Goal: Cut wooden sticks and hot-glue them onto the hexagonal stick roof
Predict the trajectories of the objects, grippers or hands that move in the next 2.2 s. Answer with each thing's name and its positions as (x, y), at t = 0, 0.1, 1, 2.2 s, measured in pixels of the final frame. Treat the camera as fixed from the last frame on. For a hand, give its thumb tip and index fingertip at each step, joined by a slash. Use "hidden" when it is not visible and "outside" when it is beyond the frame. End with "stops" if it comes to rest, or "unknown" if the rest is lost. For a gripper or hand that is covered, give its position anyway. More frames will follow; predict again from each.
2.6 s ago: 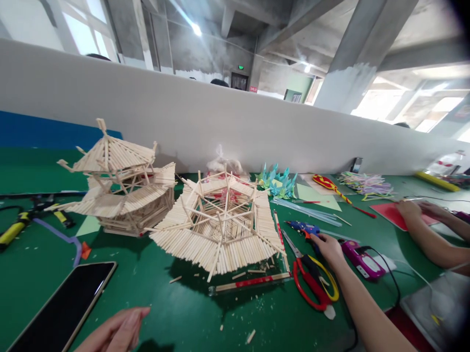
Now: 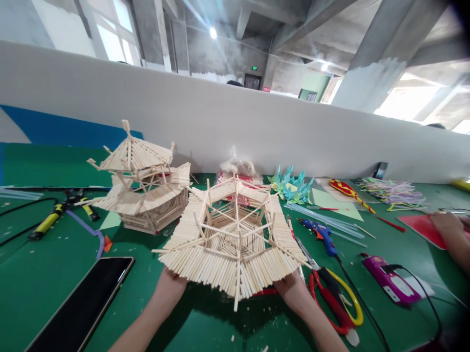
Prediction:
left hand: (191, 249)/(190, 242) (183, 249)/(181, 242) (185, 274)/(182, 274) (188, 330)/(198, 310)
right hand: (268, 269)/(264, 256) (267, 264)/(266, 253) (280, 271)/(274, 254) (297, 293)/(294, 288)

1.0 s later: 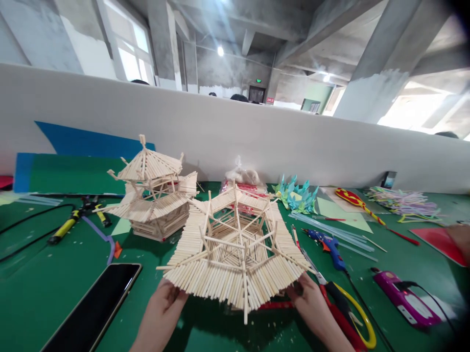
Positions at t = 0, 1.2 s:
left hand: (192, 283)/(189, 283) (194, 340)/(204, 319)
right hand: (286, 283)/(279, 265) (303, 307)/(301, 302)

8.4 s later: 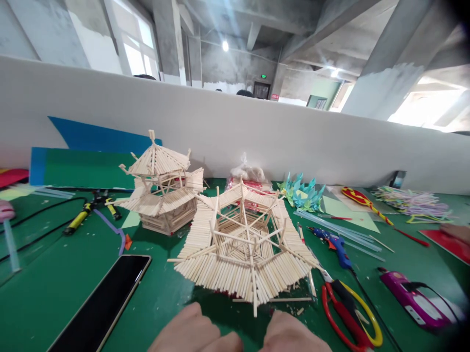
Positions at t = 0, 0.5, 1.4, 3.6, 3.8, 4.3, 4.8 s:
long wooden stick: hidden (377, 278) (337, 268) (284, 272) (286, 252) (288, 244) (286, 241)

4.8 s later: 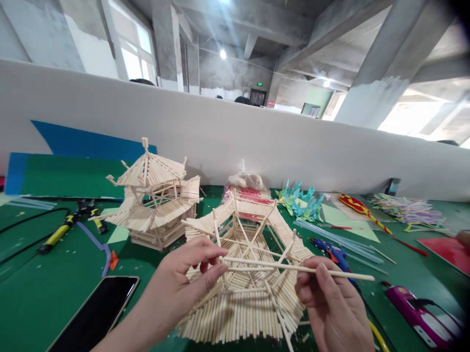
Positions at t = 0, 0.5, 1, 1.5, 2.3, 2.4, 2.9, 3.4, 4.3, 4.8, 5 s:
long wooden stick: (295, 268) (294, 266) (289, 262) stops
right hand: (317, 268)/(307, 266) (317, 265)/(307, 264) (315, 260)/(305, 261) (279, 271)/(279, 255) (277, 267)/(273, 268) (277, 266)/(273, 267) (277, 266)/(274, 268) (277, 264)/(274, 269) (274, 267)/(274, 263) (276, 266)/(276, 268) (278, 265)/(277, 269)

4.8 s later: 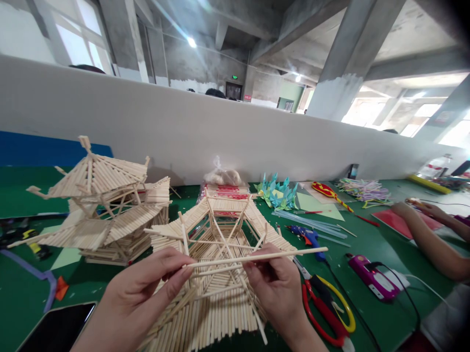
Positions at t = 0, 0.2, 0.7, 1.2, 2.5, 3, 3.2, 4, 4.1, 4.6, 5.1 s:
left hand: (192, 277)/(196, 271) (190, 277)/(196, 271) (191, 275)/(196, 270) (191, 272)/(196, 270) (192, 273)/(197, 273) (199, 274)/(201, 250) (189, 274)/(194, 247) (185, 280)/(190, 275) (186, 278)/(189, 273) (193, 274)/(200, 266) (227, 261)/(236, 251)
right hand: (247, 264)/(246, 267) (248, 263)/(247, 267) (247, 264)/(245, 266) (265, 258)/(259, 256) (264, 256)/(257, 255) (264, 256)/(257, 255) (264, 255)/(258, 257) (264, 254)/(258, 257) stops

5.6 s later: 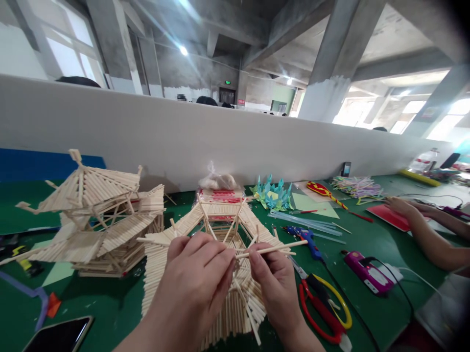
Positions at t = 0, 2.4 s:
long wooden stick: (253, 253) outside
red and yellow scissors: (321, 301) outside
left hand: (234, 264)/(240, 262) outside
right hand: (253, 254)/(246, 258) outside

